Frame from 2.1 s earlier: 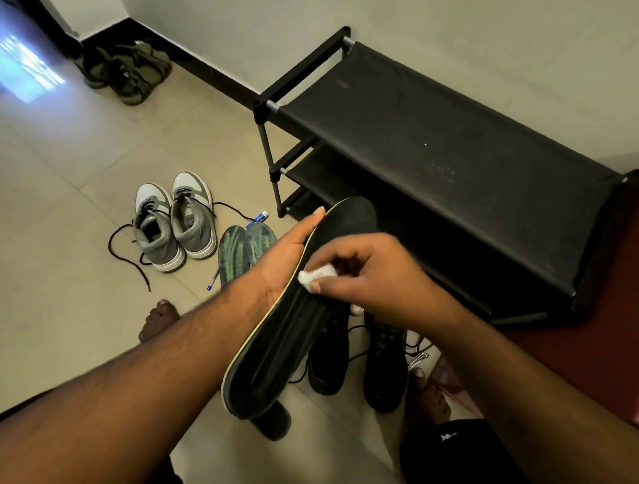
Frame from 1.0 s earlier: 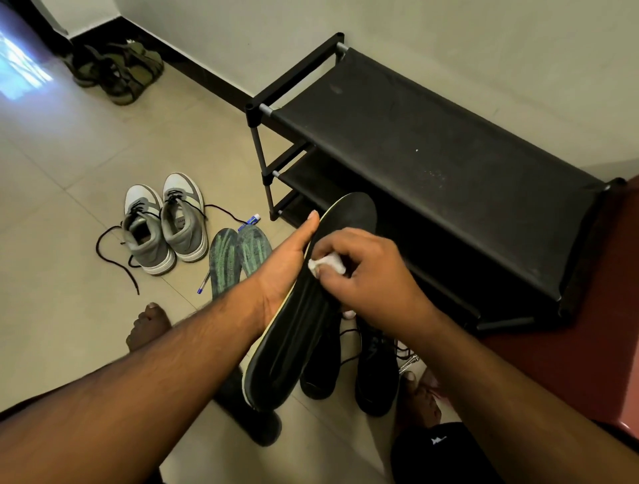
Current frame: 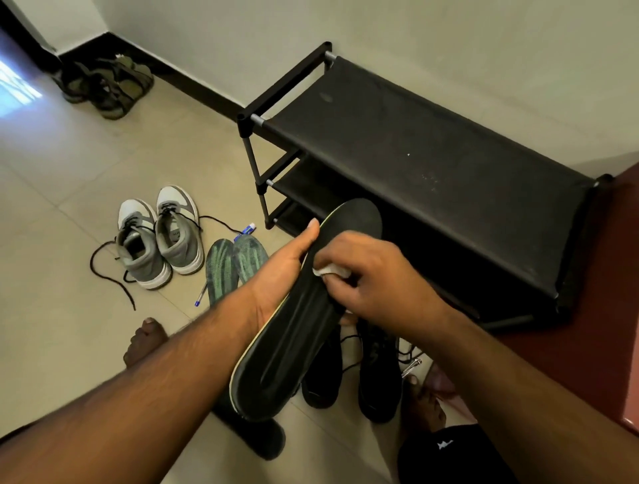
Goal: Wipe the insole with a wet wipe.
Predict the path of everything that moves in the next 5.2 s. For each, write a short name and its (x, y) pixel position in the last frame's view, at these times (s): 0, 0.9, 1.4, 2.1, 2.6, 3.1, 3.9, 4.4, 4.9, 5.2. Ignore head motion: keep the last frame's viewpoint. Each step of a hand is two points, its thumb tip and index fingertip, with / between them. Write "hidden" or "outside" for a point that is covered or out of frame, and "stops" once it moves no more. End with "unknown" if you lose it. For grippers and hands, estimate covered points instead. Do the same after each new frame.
black insole with yellow-green edge: (308, 302) (299, 293) (300, 291) (308, 289) (318, 273) (320, 269) (320, 261) (326, 273) (327, 279) (323, 275)
folded white wet wipe: (332, 270) (349, 271) (347, 268) (351, 260) (358, 250) (358, 244) (342, 263) (345, 255) (353, 240) (309, 288)
left hand: (325, 220)/(361, 266) (316, 211)/(355, 252) (313, 209)/(351, 242) (310, 207)/(354, 241) (315, 206)/(358, 235) (313, 203)/(361, 232) (309, 206)/(358, 238) (318, 214)/(364, 247) (328, 221)/(373, 260) (323, 222)/(351, 272)
right hand: (328, 274)/(317, 267) (344, 273)/(330, 270) (340, 271)/(330, 268) (340, 263)/(333, 261) (347, 251)/(341, 248) (351, 246)/(342, 241) (334, 265)/(326, 259) (335, 256)/(330, 248) (344, 240)/(339, 232) (299, 289)/(292, 276)

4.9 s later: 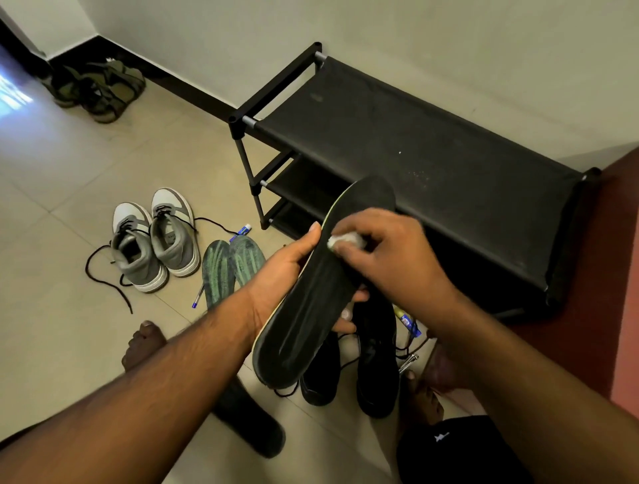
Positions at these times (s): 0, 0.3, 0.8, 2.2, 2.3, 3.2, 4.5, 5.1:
black insole with yellow-green edge: (321, 279) (317, 275) (318, 273) (309, 267) (299, 261) (304, 266) (302, 233) (300, 226)
folded white wet wipe: (345, 240) (303, 288) (317, 269) (370, 225) (351, 246) (305, 284) (281, 291) (265, 313)
left hand: (321, 222)/(366, 260) (316, 223)/(344, 272) (315, 219)/(352, 263) (307, 216)/(344, 247) (295, 208)/(333, 241) (309, 217)/(333, 248) (287, 193)/(332, 226) (278, 191)/(323, 217)
right hand: (337, 241)/(331, 233) (293, 290)/(286, 277) (307, 269)/(298, 261) (371, 229)/(354, 217) (357, 252)/(338, 246) (305, 287)/(297, 281) (283, 293)/(275, 281) (274, 313)/(266, 311)

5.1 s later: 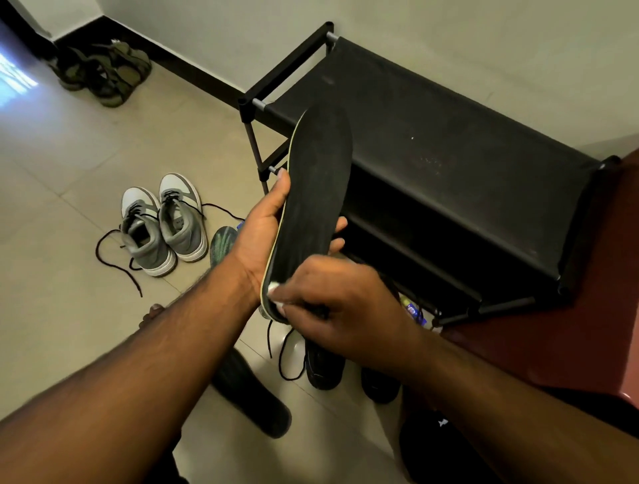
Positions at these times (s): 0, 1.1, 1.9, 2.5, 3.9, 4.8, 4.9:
black insole with yellow-green edge: (310, 210) (322, 211) (308, 207) (321, 211) (282, 199) (288, 205) (303, 212)
folded white wet wipe: (277, 293) (290, 269) (272, 323) (336, 214) (318, 260) (324, 243) (339, 224)
left hand: (289, 173)/(334, 201) (311, 179)/(335, 208) (293, 172)/(317, 196) (297, 181)/(352, 199) (245, 160)/(313, 178) (257, 162)/(320, 192) (275, 169)/(334, 201)
right hand: (286, 294)/(278, 292) (299, 281)/(288, 272) (288, 319)/(276, 319) (350, 225)/(338, 215) (322, 264)/(311, 255) (335, 242)/(325, 241) (349, 227)/(336, 223)

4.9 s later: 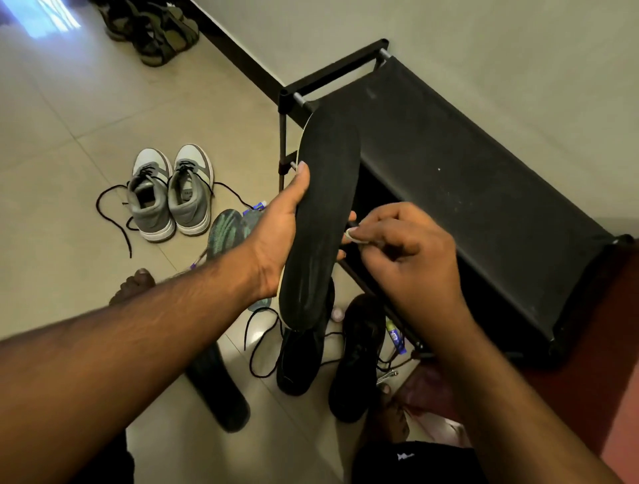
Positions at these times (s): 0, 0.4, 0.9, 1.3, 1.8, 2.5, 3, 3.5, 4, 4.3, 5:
black insole with yellow-green edge: (321, 215) (308, 206) (324, 229) (320, 234) (315, 226) (322, 221) (294, 186) (317, 211) (289, 182) (294, 185) (281, 158)
folded white wet wipe: (355, 236) (303, 294) (320, 278) (306, 311) (308, 303) (354, 250) (326, 275) (382, 211) (353, 224) (337, 247) (324, 267)
left hand: (306, 166)/(354, 212) (284, 156)/(346, 202) (308, 178)/(361, 225) (300, 183)/(354, 227) (289, 177)/(352, 218) (303, 173)/(361, 219) (266, 142)/(333, 181) (297, 162)/(354, 208) (263, 145)/(318, 163) (261, 150)/(326, 174) (248, 140)/(316, 165)
right hand: (364, 241)/(353, 234) (314, 294)/(302, 291) (329, 277)/(323, 276) (319, 308)/(309, 306) (321, 303)/(312, 300) (355, 253)/(347, 233) (321, 280)/(319, 267) (382, 214)/(383, 205) (343, 240)/(351, 208) (330, 249)/(328, 241) (316, 265)/(311, 255)

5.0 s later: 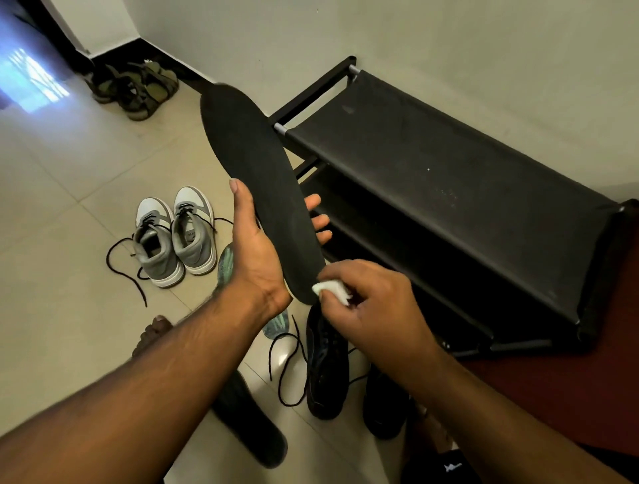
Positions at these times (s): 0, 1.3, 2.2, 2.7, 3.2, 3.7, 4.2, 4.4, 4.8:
black insole with yellow-green edge: (272, 192) (273, 200) (283, 197) (288, 200) (281, 194) (273, 200) (303, 205) stops
folded white wet wipe: (332, 290) (329, 286) (343, 282) (343, 284) (351, 266) (353, 268) (362, 270) (356, 260) (360, 273)
left hand: (236, 182)/(306, 191) (244, 190)/(320, 207) (256, 193)/(338, 218) (261, 193)/(341, 219) (248, 185)/(328, 204) (239, 185)/(315, 197) (275, 192)/(351, 218) (278, 185)/(348, 222) (274, 187)/(350, 218)
right hand: (323, 290)/(316, 281) (316, 289)/(317, 279) (329, 285)/(328, 276) (328, 286)/(330, 280) (340, 270)/(342, 258) (339, 271)/(342, 262) (353, 271)/(349, 262) (342, 263)/(345, 252) (350, 275)/(348, 268)

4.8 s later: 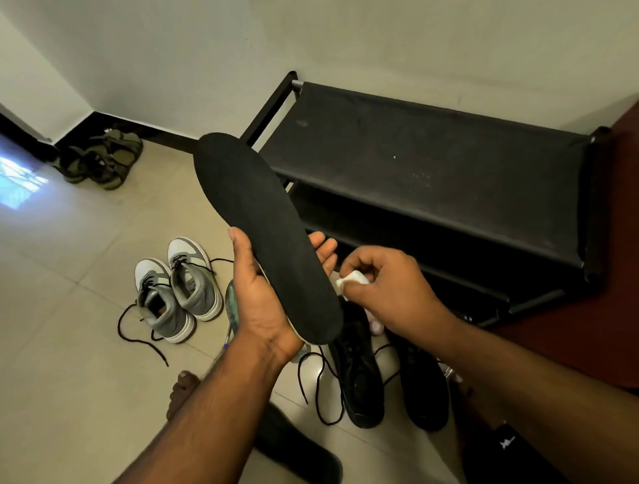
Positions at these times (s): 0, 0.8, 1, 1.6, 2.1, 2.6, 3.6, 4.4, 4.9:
black insole with yellow-green edge: (275, 237) (267, 236) (280, 239) (271, 242) (277, 269) (290, 276) (302, 279) (283, 269) (283, 264)
folded white wet wipe: (351, 281) (349, 265) (317, 303) (333, 286) (321, 304) (355, 269) (359, 264) (330, 298) (333, 295)
left hand: (242, 226)/(324, 232) (239, 230)/(317, 234) (257, 234)/(336, 252) (242, 239)/(318, 239) (195, 232)/(289, 211) (211, 237)/(297, 218) (239, 228)/(339, 236) (210, 229)/(305, 217) (207, 225)/(292, 209)
right hand: (343, 286)/(338, 280) (337, 268)/(339, 262) (304, 304)/(303, 297) (322, 290)/(322, 278) (310, 308)/(310, 298) (345, 271)/(345, 265) (344, 267)/(340, 263) (316, 307)/(312, 296) (321, 298)/(323, 290)

